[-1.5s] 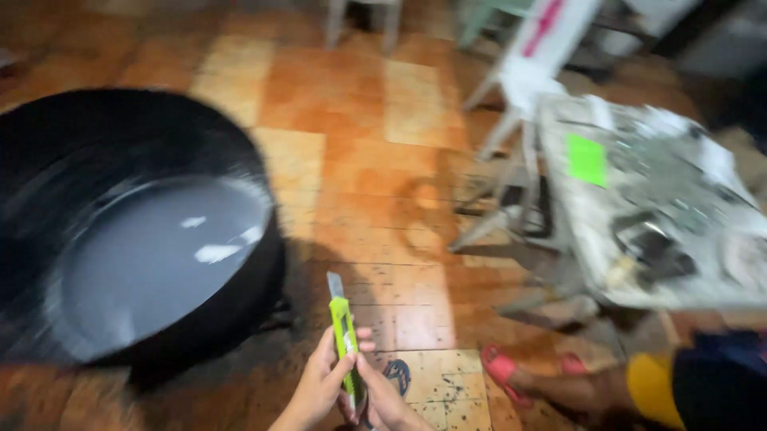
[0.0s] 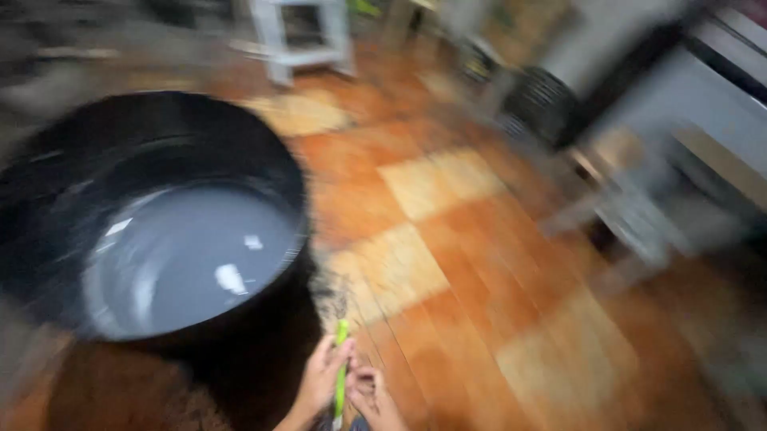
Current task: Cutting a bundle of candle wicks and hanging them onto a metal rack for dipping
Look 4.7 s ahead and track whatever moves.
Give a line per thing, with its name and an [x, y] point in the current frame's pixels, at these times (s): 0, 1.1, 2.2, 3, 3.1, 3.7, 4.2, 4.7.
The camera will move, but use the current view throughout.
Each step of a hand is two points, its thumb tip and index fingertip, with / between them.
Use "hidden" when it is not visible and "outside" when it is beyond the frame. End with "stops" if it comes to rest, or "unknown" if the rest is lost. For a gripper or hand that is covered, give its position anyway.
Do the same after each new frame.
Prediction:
lime green utility knife: [340, 365] [218, 387] outside [447, 284] [520, 304] [754, 359] outside outside
left hand: [350, 345]/[351, 343] [212, 349]/[227, 358] [176, 411]/[205, 405] [459, 274]/[458, 270] [536, 291]/[534, 284] outside outside outside
right hand: [349, 391]/[356, 376] [208, 381]/[207, 335] [216, 326]/[205, 323] [444, 313]/[434, 317] [517, 331]/[509, 323] [743, 369]/[732, 363] outside outside

